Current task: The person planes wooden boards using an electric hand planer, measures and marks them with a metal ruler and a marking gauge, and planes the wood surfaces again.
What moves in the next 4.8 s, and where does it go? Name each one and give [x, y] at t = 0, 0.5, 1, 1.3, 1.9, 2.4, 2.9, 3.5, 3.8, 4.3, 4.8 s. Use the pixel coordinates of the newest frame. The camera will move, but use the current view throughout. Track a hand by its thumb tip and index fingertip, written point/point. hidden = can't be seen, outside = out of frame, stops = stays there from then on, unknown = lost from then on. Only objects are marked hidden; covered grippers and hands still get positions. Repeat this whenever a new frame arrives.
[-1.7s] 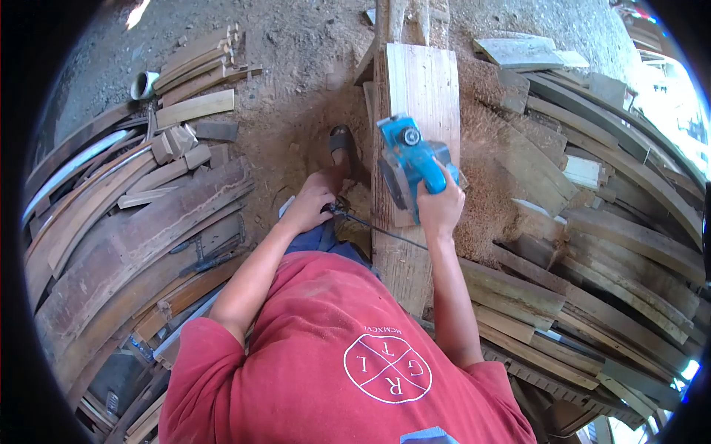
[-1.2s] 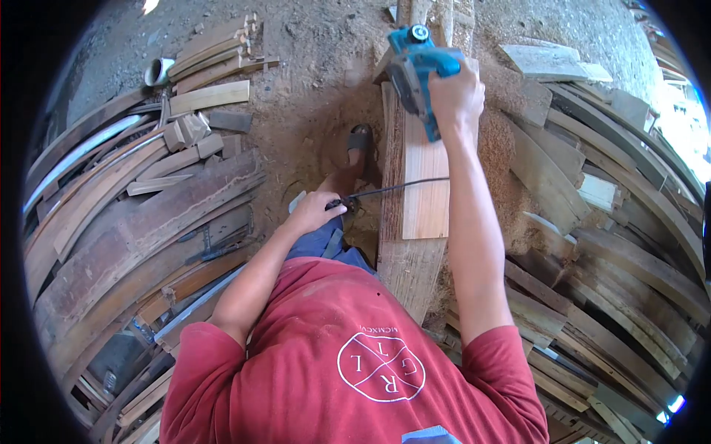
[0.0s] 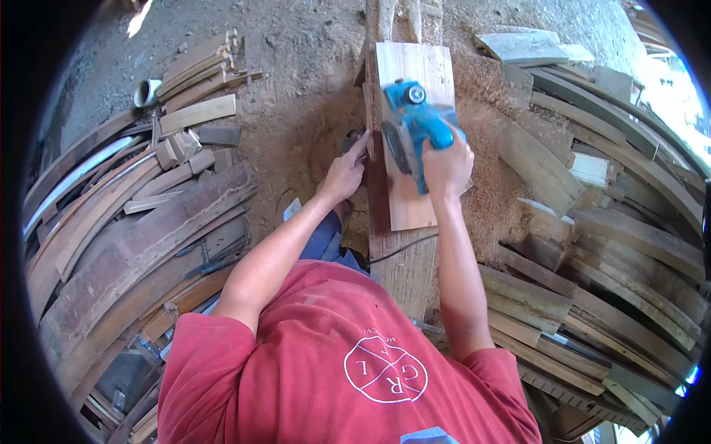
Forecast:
blue electric hand planer: [416, 128] [412, 45] [432, 249] [435, 202] [426, 68] [447, 150] [450, 209] [443, 79] [446, 52] [451, 261] [424, 287]
wide pale wooden board: [420, 131] [420, 131] [430, 134] [433, 126] [429, 122] [427, 126] [438, 130] [436, 120] [438, 120] [443, 143] [491, 325]
left hand: [356, 166]/[366, 132] [364, 144]/[366, 128] [387, 110]/[373, 88] [384, 110]/[375, 89] [390, 112]/[376, 90] [390, 111]/[375, 90] [391, 111]/[374, 90] [390, 113]/[375, 91] [391, 113]/[375, 91] [429, 169]/[434, 134] [394, 245]/[410, 202]
right hand: [430, 138]/[443, 120] [424, 32]/[436, 29] [438, 270]/[452, 249] [443, 226]/[456, 201] [441, 61]/[452, 57] [461, 159]/[472, 146] [460, 230]/[473, 210] [461, 73]/[472, 70] [465, 34]/[472, 30] [470, 278]/[458, 277] [427, 298]/[416, 302]

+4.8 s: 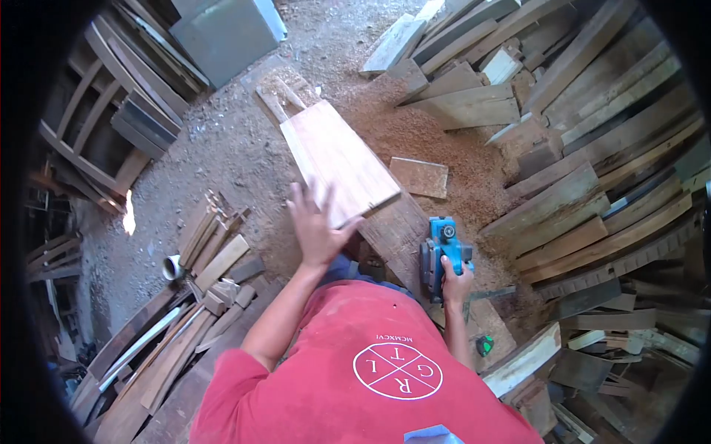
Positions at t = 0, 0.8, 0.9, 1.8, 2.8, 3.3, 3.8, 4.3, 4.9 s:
blue electric hand planer: [444, 255] [418, 245] [418, 243] [423, 253] stops
wide pale wooden board: [337, 159] [293, 143] [297, 146] [332, 163] [350, 185] [352, 193] [351, 193] [336, 163] [276, 219]
metal L-shaped square ruler: [484, 295] [484, 295] [484, 295] [482, 296] [390, 192] [390, 192] [392, 192] [481, 267] [470, 291]
left hand: [360, 221]/[331, 180] [271, 164]/[267, 165] [273, 164]/[284, 167] [360, 233]/[330, 208] [355, 235]/[332, 209] [353, 234]/[334, 210] [353, 233]/[334, 210] [350, 199]/[323, 181] [235, 245]/[252, 240]
right hand: [445, 257]/[444, 269] [416, 248]/[425, 254] [417, 248]/[426, 254] [459, 307]/[474, 305] [432, 188]/[427, 193] [429, 187]/[426, 194] [429, 186]/[427, 193] [471, 284]/[475, 286] [466, 299]/[482, 299]

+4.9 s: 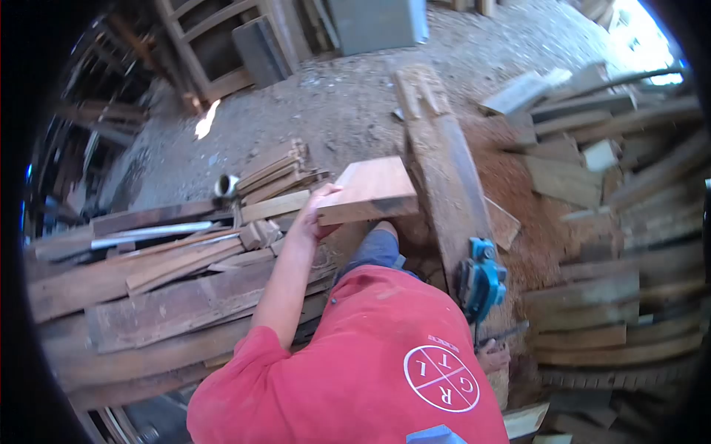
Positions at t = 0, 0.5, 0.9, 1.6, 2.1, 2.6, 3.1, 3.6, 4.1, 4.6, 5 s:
wide pale wooden board: [370, 189] [350, 202] [344, 138] [353, 138] stops
narrow weathered grey wooden board: hidden hidden hidden outside outside outside outside outside outside [548, 419] [502, 218]
left hand: [336, 186]/[353, 191] [329, 179]/[331, 184] [318, 134]/[326, 142] [355, 186]/[355, 182] [394, 236]/[398, 226] [422, 237]/[427, 228] [414, 243]/[413, 237] [419, 285]/[417, 277] [398, 285]/[396, 276] [431, 227]/[435, 217] [498, 243]/[498, 234]
right hand: [493, 341]/[506, 347] [513, 324]/[519, 331] [488, 330]/[495, 339] [452, 370]/[459, 382] [431, 419]/[443, 438] [423, 422]/[413, 442] [413, 438]/outside outside outside outside/[523, 428] [458, 321]/[507, 283]

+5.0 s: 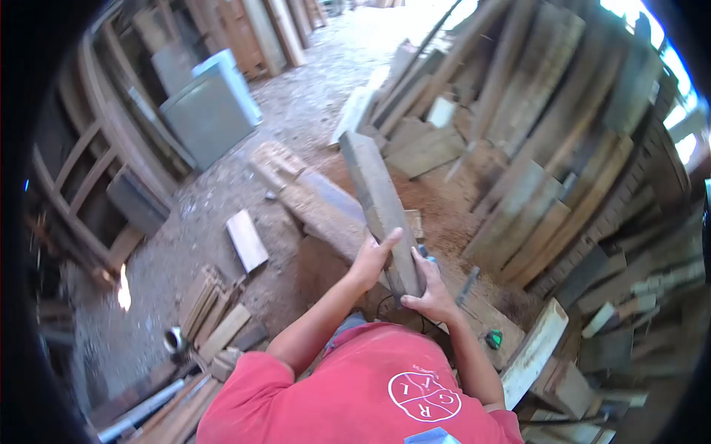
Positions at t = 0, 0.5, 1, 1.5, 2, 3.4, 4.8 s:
blue electric hand planer: [425, 258] [425, 258] [425, 258] [425, 258] [409, 266] [356, 224] [381, 262]
narrow weathered grey wooden board: [380, 211] [336, 238] [329, 214] [321, 220] [327, 214] stops
left hand: [387, 228]/[387, 223] [334, 240]/[328, 240] [322, 216]/[307, 216] [365, 274]/[346, 237] [372, 261]/[353, 226] [335, 262]/[327, 239] [311, 311]/[301, 297]
right hand: [403, 298]/[417, 247] [373, 274]/[382, 248] [427, 274]/[427, 264] [431, 282]/[441, 270] [409, 273]/[422, 264] [360, 225]/[361, 211] [388, 267]/[387, 252]

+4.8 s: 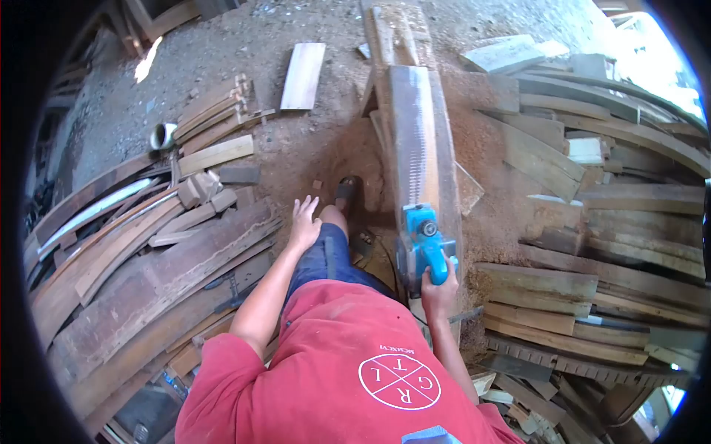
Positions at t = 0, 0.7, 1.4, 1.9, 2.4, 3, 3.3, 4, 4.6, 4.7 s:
blue electric hand planer: [424, 246] [411, 82] [414, 249] [408, 124] [403, 61] [471, 301] [473, 314] [473, 275] [453, 199] [451, 189]
narrow weathered grey wooden board: [413, 150] [413, 150] [413, 150] [413, 150] [413, 150] [415, 141] [417, 149] [416, 110] [419, 109] [419, 105]
left hand: [315, 222]/[316, 199] [277, 231]/[273, 220] [290, 228]/[287, 218] [290, 219]/[289, 212] [299, 165]/[301, 155] [442, 167]/[410, 127] [427, 162]/[388, 134] [434, 120]/[403, 92] [382, 94]/[400, 102] [381, 96]/[403, 104]
right hand: [429, 268]/[441, 252] [423, 81]/[431, 80] [418, 271]/[430, 248] [416, 146]/[429, 126] [406, 66]/[411, 68] [469, 310]/[474, 309] [471, 318]/[475, 319] [461, 287]/[468, 286] [455, 221]/[470, 200] [456, 213]/[469, 190]

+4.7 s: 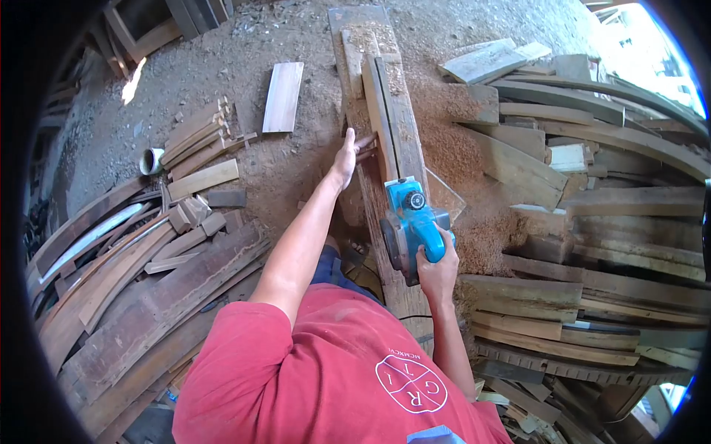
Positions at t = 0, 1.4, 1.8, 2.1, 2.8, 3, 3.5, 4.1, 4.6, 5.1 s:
blue electric hand planer: [413, 229] [415, 240] [410, 209] [388, 125] [396, 110] [434, 231] [443, 310] [421, 281] [414, 251] [407, 200]
narrow weathered grey wooden board: [389, 133] [389, 139] [387, 134] [389, 146] [391, 147] [383, 135] [382, 174] [383, 172] [381, 164] [379, 157]
left hand: [350, 128]/[373, 133] [342, 148]/[366, 149] [349, 147]/[376, 152] [349, 151]/[372, 159] [344, 147]/[362, 153] [403, 148]/[363, 119] [404, 194]/[368, 163] [402, 186]/[372, 159] [370, 180]/[358, 160] [368, 184]/[360, 163]
right hand: [423, 246]/[436, 223] [425, 262]/[435, 242] [419, 234]/[431, 212] [401, 137]/[410, 121] [402, 123]/[407, 125] [440, 245]/[446, 240] [442, 314]/[448, 316] [419, 298]/[427, 300] [419, 272]/[430, 249] [415, 216]/[424, 194]

